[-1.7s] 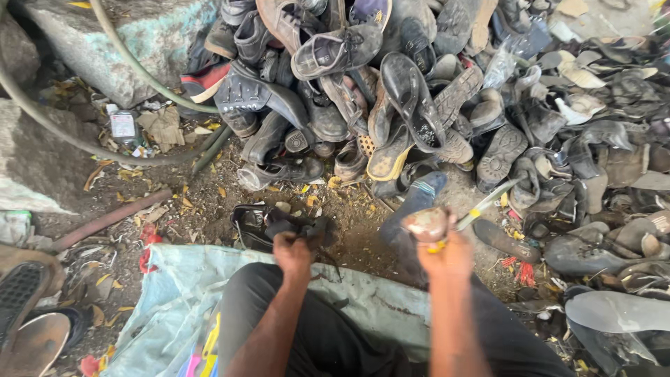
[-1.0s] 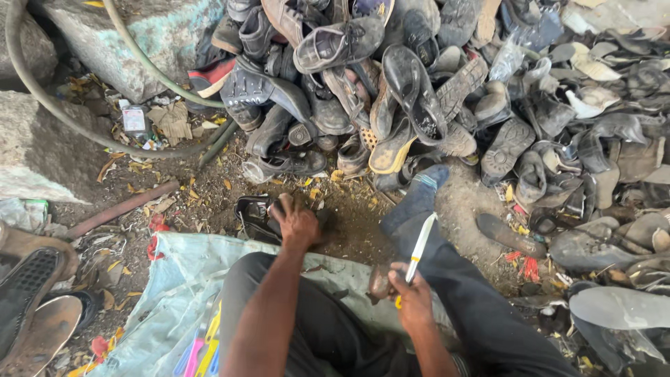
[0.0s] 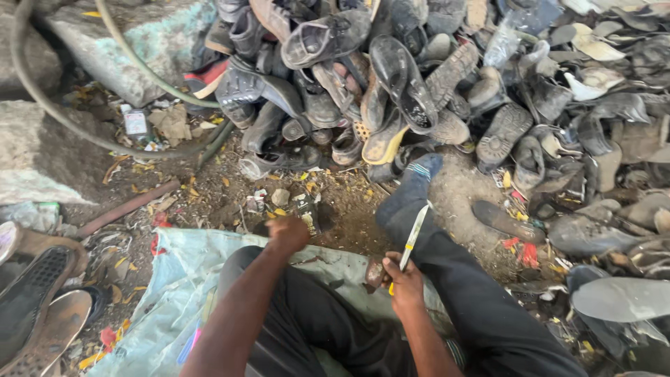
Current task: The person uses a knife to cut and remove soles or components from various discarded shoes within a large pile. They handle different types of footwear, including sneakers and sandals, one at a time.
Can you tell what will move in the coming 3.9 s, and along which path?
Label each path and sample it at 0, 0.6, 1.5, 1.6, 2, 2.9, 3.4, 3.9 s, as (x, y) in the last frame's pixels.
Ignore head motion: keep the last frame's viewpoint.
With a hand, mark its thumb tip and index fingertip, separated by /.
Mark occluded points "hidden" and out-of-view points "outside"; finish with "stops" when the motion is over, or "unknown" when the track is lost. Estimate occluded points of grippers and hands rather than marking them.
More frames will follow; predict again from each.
knife with yellow and white handle: (408, 248) (404, 249) (403, 253) (402, 252) (401, 242) (387, 213) (420, 243) (393, 258)
brown shoe heel piece: (375, 274) (371, 276) (372, 281) (371, 279) (367, 259) hidden hidden hidden
crumpled white scrap: hidden (257, 204) (537, 219) stops
tan sole scrap: hidden hidden (331, 192) (430, 179) hidden hidden hidden hidden
left hand: (302, 230)/(296, 222) (318, 205)/(310, 197) (339, 188)/(328, 176) (375, 196)/(368, 170) (369, 275)/(364, 238) (138, 308)/(121, 293) (338, 204)/(330, 188) (443, 172)/(438, 169)
right hand: (385, 261)/(387, 256) (382, 263)/(384, 258) (380, 265)/(382, 262) (378, 266)/(380, 262) (378, 257)/(381, 250) (388, 222)/(396, 214) (420, 260)/(413, 257) (390, 270)/(385, 273)

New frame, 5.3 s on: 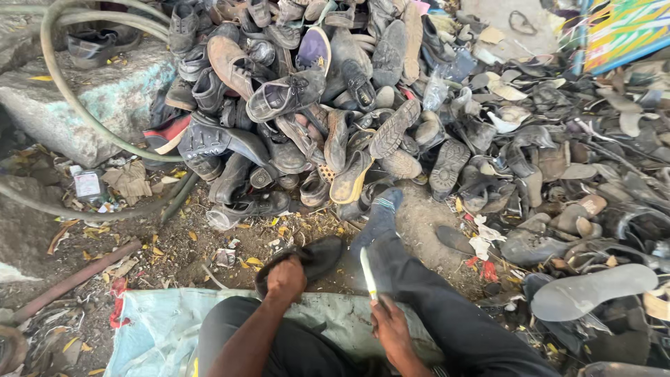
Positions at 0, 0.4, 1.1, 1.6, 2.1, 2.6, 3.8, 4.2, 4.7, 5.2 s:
knife with yellow and white handle: (372, 288) (355, 289) (339, 285) (340, 291) (338, 298) (324, 292) (339, 337) (357, 320) (361, 310) (350, 293)
black leather shoe: (309, 262) (317, 267) (319, 266) (320, 266) (320, 267) (319, 265) (323, 272) (317, 254) (326, 248) (323, 247)
left hand: (302, 278)/(294, 266) (324, 283)/(327, 276) (322, 288)/(322, 281) (325, 288)/(323, 277) (325, 286)/(323, 274) (323, 282)/(320, 272) (307, 283)/(305, 281) (326, 282)/(330, 277) (342, 273)/(340, 268) (336, 269)/(330, 263)
right hand: (371, 304)/(368, 302) (357, 309)/(364, 301) (345, 304)/(345, 279) (347, 314)/(349, 296) (340, 308)/(339, 297) (324, 309)/(321, 313) (337, 351)/(334, 346) (353, 337)/(355, 325) (356, 328)/(360, 315) (349, 303)/(349, 297)

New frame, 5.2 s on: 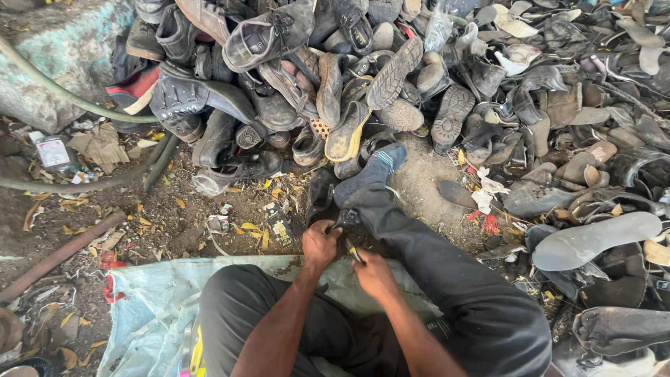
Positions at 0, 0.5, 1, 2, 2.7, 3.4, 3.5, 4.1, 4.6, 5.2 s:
knife with yellow and white handle: (354, 251) (352, 263) (348, 274) (333, 267) (354, 267) (357, 254) (356, 256) (343, 267) (333, 269) (339, 256)
black leather shoe: (325, 207) (322, 206) (320, 205) (322, 208) (319, 220) (297, 234) (297, 233) (293, 233) (289, 232) (321, 236)
left hand: (338, 228)/(332, 222) (342, 227)/(336, 224) (339, 225)/(338, 223) (328, 217)/(323, 221) (339, 244)/(338, 247) (346, 232)/(341, 227) (345, 230)/(337, 229) (337, 220)/(329, 224) (328, 214)/(321, 225) (316, 237)/(315, 234)
right hand: (353, 262)/(353, 255) (351, 274)/(351, 267) (349, 290)/(350, 275) (327, 274)/(324, 266) (350, 281)/(352, 271) (356, 268)/(359, 253) (356, 271)/(358, 257) (343, 277)/(345, 266) (333, 280)/(335, 268) (340, 270)/(342, 256)

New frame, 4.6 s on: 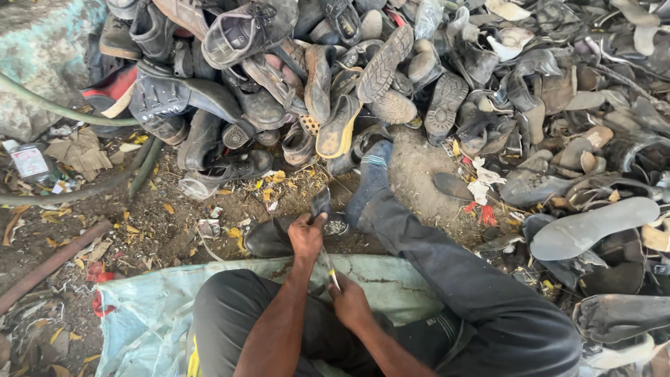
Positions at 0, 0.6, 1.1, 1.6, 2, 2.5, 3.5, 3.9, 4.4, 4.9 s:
knife with yellow and white handle: (332, 272) (337, 259) (344, 250) (339, 254) (338, 272) (356, 266) (359, 305) (348, 324) (339, 323) (339, 325)
black leather shoe: (285, 237) (318, 239) (317, 236) (317, 236) (322, 239) (337, 229) (338, 237) (338, 238) (331, 235) (326, 245)
left hand: (325, 216)/(318, 228) (313, 240)/(312, 237) (333, 238)/(326, 234) (330, 238)/(324, 236) (327, 246)/(321, 240) (344, 253)/(337, 247) (346, 246)/(347, 250) (336, 236)/(332, 247) (316, 228)/(326, 227) (297, 221)/(315, 230)
right hand: (332, 284)/(334, 271) (339, 273)/(340, 258) (344, 263)/(343, 260) (339, 268)/(340, 269) (337, 288)/(339, 278) (354, 280)/(356, 271) (360, 320)/(361, 318) (347, 339)/(349, 326) (332, 346)/(336, 332) (337, 355)/(340, 332)

